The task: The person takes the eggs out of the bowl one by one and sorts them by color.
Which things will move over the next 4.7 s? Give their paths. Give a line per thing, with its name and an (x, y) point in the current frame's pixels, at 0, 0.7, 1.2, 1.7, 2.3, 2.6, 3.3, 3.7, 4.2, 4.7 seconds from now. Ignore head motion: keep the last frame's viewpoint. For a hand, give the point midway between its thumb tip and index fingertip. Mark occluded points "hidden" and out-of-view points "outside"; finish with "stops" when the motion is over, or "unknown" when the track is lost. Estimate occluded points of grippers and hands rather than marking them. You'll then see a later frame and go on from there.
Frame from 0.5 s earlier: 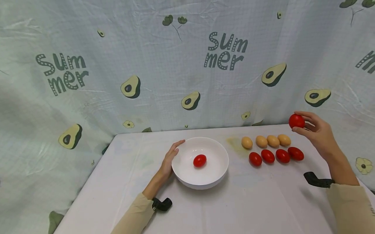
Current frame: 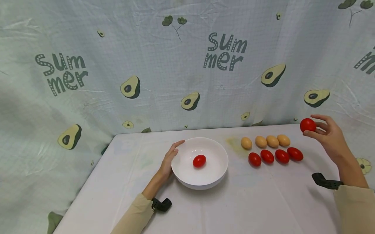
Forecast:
red egg: (308, 126) (314, 133) (312, 140) (311, 146) (308, 149) (307, 150) (306, 150) (306, 150) (305, 151) (300, 152)
right hand: (304, 122) (308, 131) (306, 136) (307, 144) (305, 147) (304, 148) (304, 149) (304, 149) (306, 142) (297, 130)

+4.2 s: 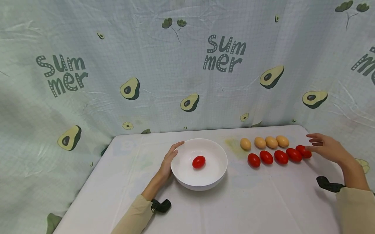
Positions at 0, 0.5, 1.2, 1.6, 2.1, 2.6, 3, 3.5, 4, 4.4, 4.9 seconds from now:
right hand: (305, 142) (295, 130) (277, 126) (262, 130) (244, 139) (221, 147) (202, 151) (190, 160) (191, 167) (195, 171) (194, 167)

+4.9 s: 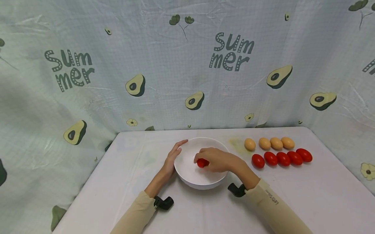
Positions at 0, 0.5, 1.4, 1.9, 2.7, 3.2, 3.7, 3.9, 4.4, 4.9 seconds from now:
red egg: (203, 162) (204, 157) (215, 149) (231, 143) (254, 137) (267, 134) (280, 132) (286, 132) (299, 135) (313, 140)
right hand: (197, 166) (197, 161) (209, 152) (224, 147) (245, 140) (258, 137) (273, 133) (279, 133) (292, 135) (309, 139)

